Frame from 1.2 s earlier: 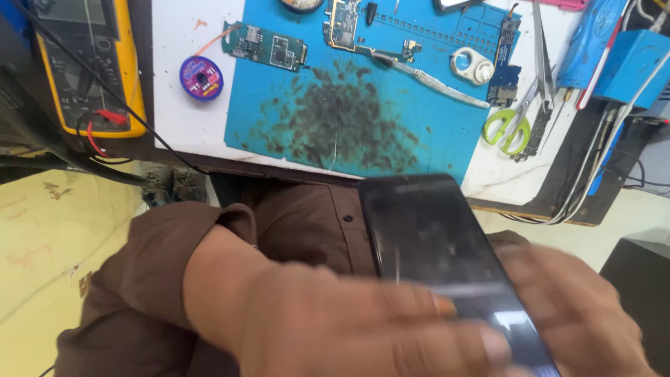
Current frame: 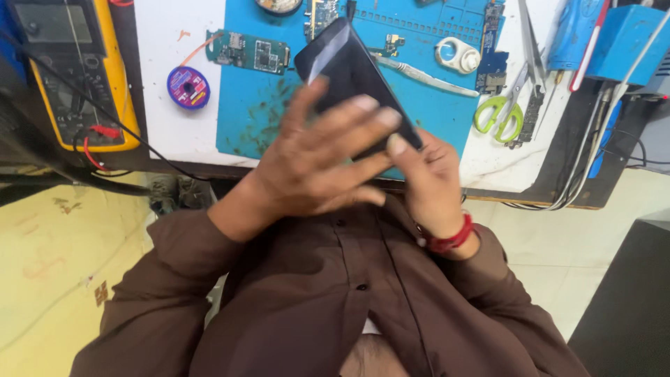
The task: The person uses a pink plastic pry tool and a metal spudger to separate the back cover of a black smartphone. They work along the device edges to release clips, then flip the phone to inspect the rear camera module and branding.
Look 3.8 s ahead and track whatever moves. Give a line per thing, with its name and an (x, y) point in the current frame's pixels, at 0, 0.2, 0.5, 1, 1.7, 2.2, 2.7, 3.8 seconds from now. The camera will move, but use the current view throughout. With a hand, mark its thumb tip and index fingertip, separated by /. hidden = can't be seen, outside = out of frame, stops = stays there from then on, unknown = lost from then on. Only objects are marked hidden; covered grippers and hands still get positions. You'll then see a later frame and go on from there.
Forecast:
black smartphone: (358, 96) (336, 100) (303, 83) (314, 94) (321, 95) (347, 127) (351, 131) (351, 110)
left hand: (390, 191)/(393, 137) (319, 122)/(321, 40) (310, 97)/(355, 44) (266, 83)/(366, 68) (341, 102)/(347, 83) (340, 121)/(350, 114) (339, 114)/(351, 119) (344, 94)/(355, 87)
right hand: (400, 149)/(386, 131) (359, 160)/(373, 122) (362, 133)/(402, 76) (337, 143)/(365, 83) (366, 116)/(383, 79) (359, 123)/(362, 122) (375, 114)/(373, 127) (386, 127)/(370, 115)

